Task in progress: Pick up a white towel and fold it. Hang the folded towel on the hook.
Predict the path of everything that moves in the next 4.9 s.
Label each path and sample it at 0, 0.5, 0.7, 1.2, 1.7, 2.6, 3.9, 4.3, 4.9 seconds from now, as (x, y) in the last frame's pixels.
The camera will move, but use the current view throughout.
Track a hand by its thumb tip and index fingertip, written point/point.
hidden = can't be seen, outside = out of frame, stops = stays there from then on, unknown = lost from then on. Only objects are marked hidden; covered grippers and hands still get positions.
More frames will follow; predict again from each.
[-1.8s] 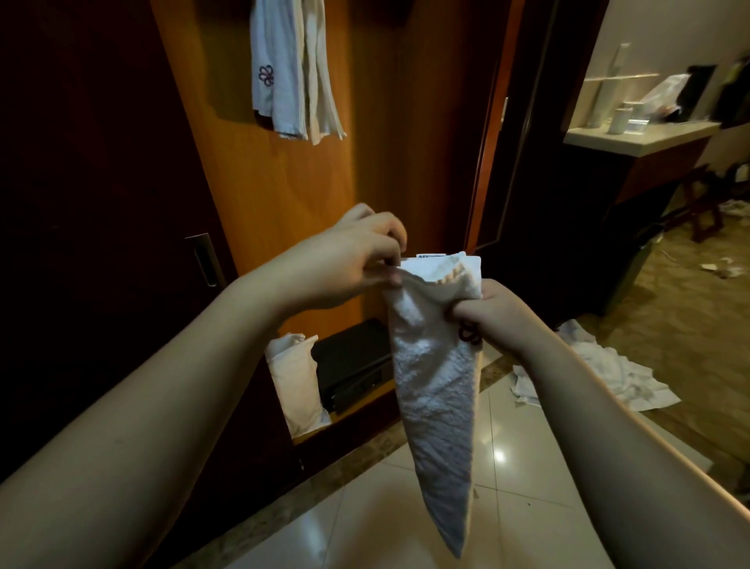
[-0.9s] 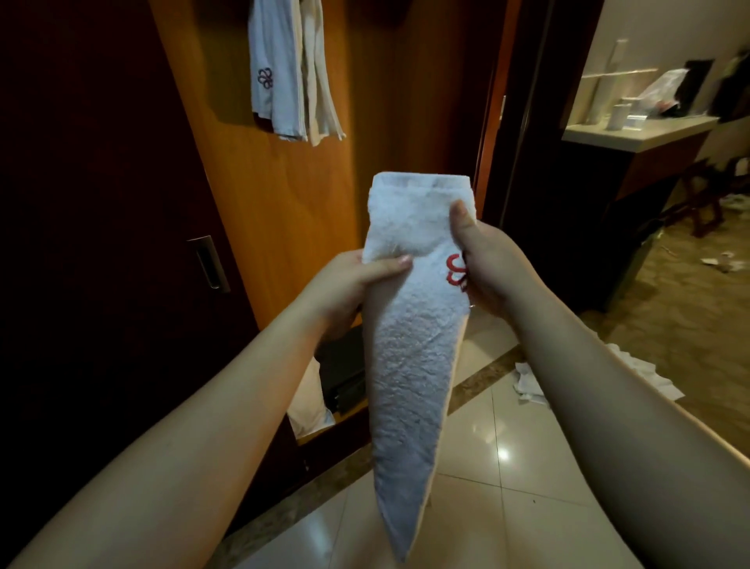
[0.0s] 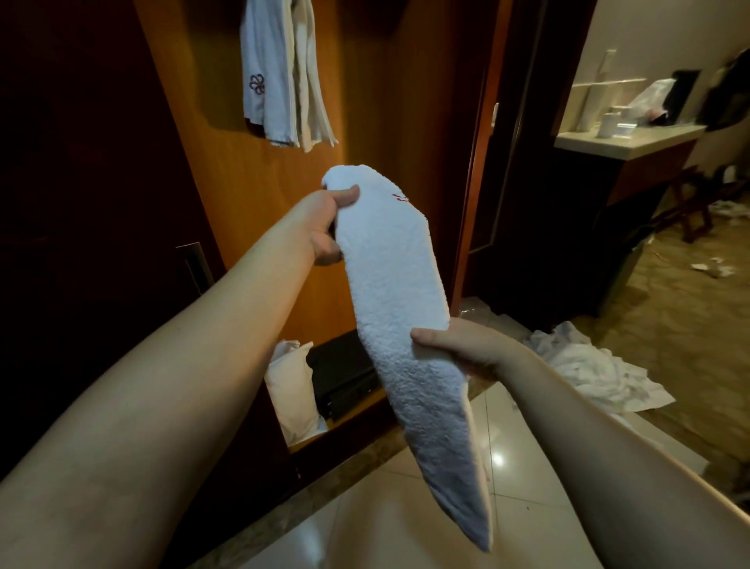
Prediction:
white towel with red flower: (404, 328) (402, 319) (420, 255) (430, 149) (470, 114) (368, 68) outside outside outside
left hand: (368, 198)/(360, 205) (375, 213)/(387, 249) (356, 215)/(372, 232) (406, 229)/(454, 246) (384, 129)/(412, 148) (293, 62)/(304, 79) outside outside (208, 2)/(232, 12)
right hand: (408, 334)/(399, 335) (432, 260)/(417, 262) (434, 226)/(428, 237) (447, 99)/(449, 122) (533, 79)/(514, 106) (453, 78)/(433, 104) outside outside (331, 3)/(313, 26)

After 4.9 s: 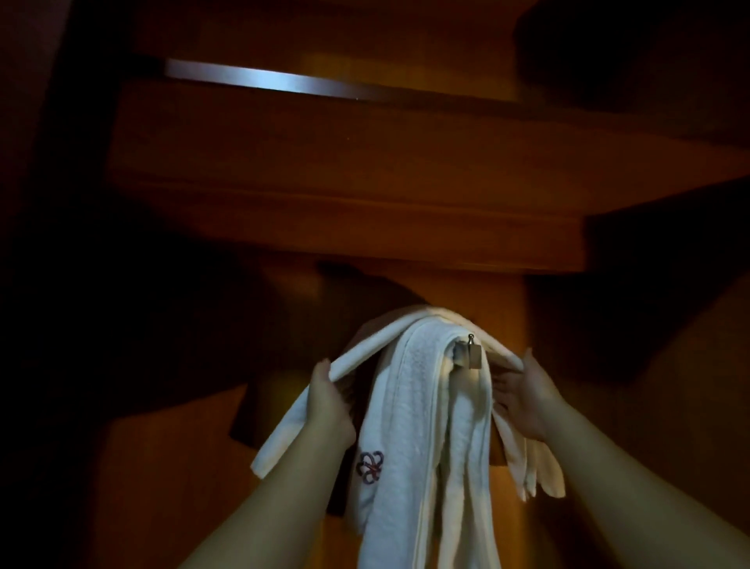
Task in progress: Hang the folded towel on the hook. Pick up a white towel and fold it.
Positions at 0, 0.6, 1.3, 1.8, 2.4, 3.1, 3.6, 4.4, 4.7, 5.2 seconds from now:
white towel with red flower: (410, 319) (371, 387) (360, 411) stops
left hand: (330, 355)/(363, 363) (346, 480)/(342, 489) (324, 562)/(325, 560) outside unknown
right hand: (519, 352)/(484, 372) (474, 451)/(475, 476) (531, 554)/outside outside unknown

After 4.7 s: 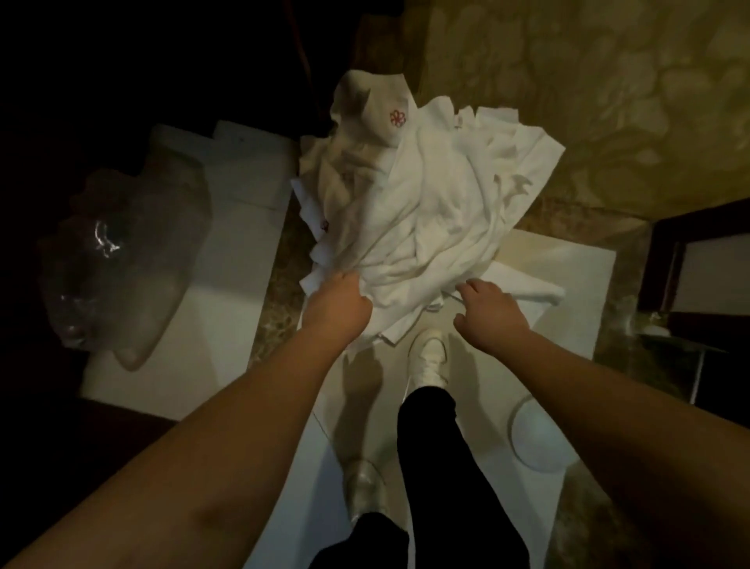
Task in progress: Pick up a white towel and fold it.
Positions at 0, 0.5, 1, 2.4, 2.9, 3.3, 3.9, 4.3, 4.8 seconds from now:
white towel with red flower: (393, 188) (393, 188) (407, 192) (494, 219) hidden hidden hidden hidden hidden
left hand: (356, 298)/(351, 290) (405, 195)/(395, 174) (405, 205)/(405, 207) unknown
right hand: (459, 314)/(460, 287) (435, 186)/(422, 162) (424, 189)/(422, 186) unknown

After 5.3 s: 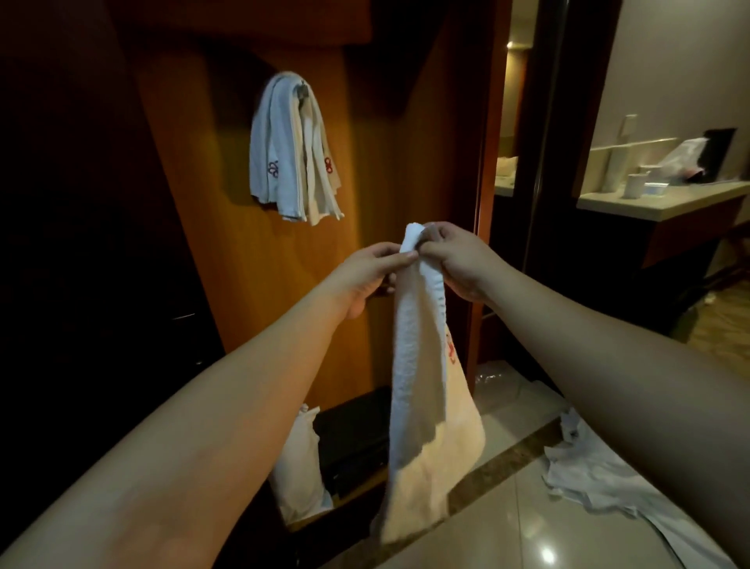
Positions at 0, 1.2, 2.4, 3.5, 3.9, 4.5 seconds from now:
white towel with red flower: (428, 393) (399, 361) (488, 472) (506, 458) (472, 453) (441, 402)
left hand: (420, 257)/(417, 259) (379, 218)/(374, 220) (448, 329)/(465, 331) (488, 353)/(505, 336) (445, 337)/(460, 330) (394, 317)/(407, 311)
right hand: (415, 254)/(411, 238) (508, 353)/(510, 358) (477, 364)/(473, 349) (487, 342)/(504, 359) (519, 418)/(535, 419) (526, 388)/(515, 385)

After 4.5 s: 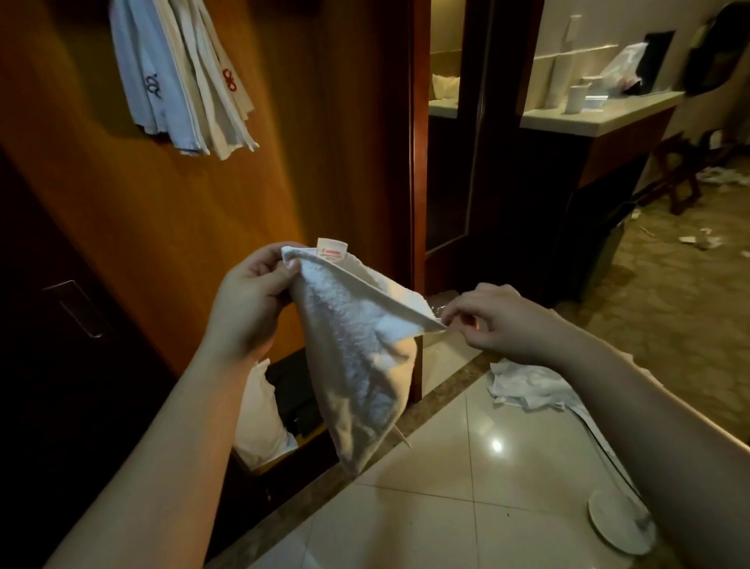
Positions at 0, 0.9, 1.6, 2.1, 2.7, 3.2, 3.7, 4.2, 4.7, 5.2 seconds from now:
white towel with red flower: (361, 352) (368, 389) (397, 296) (405, 322) (408, 333) (413, 359) (415, 402) (428, 345) (426, 360) (424, 384)
left hand: (298, 263)/(311, 255) (303, 272)/(315, 265) (315, 186)/(327, 176) (321, 178)/(331, 168) (333, 223)/(340, 215) (355, 288)/(357, 281) (343, 290)/(352, 288) (373, 282)/(367, 251) (381, 285)/(368, 273) (409, 282)/(419, 284)
right hand: (454, 325)/(440, 324) (447, 300)/(451, 297) (477, 181)/(477, 184) (453, 231)/(445, 208) (452, 234)/(443, 243) (445, 284)/(437, 299) (460, 287)/(455, 297) (476, 235)/(467, 256) (462, 255)/(448, 274) (445, 274)/(427, 287)

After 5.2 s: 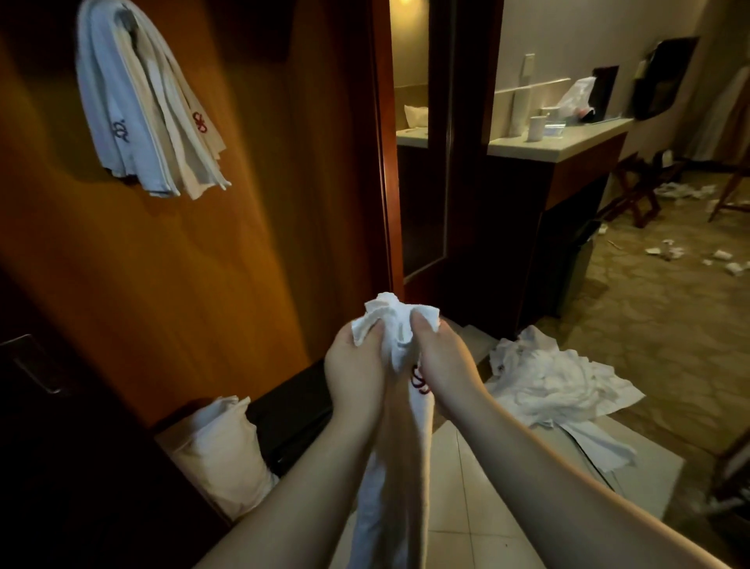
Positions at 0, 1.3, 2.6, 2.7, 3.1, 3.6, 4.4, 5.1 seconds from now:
white towel with red flower: (401, 428) (415, 391) (404, 389) (407, 390) (436, 394) (414, 384) (385, 330) (368, 311)
left hand: (381, 322)/(390, 325) (370, 259)/(379, 260) (392, 260)/(404, 263) (404, 263)/(422, 260) (401, 262)/(423, 260) (370, 252)/(373, 241) (363, 213)/(357, 211) (355, 179)/(342, 182)
right hand: (416, 312)/(400, 324) (429, 284)/(439, 292) (418, 278)/(406, 268) (419, 276)/(401, 264) (403, 306)/(399, 261) (416, 276)/(406, 275) (394, 340)/(389, 326) (371, 313)/(381, 290)

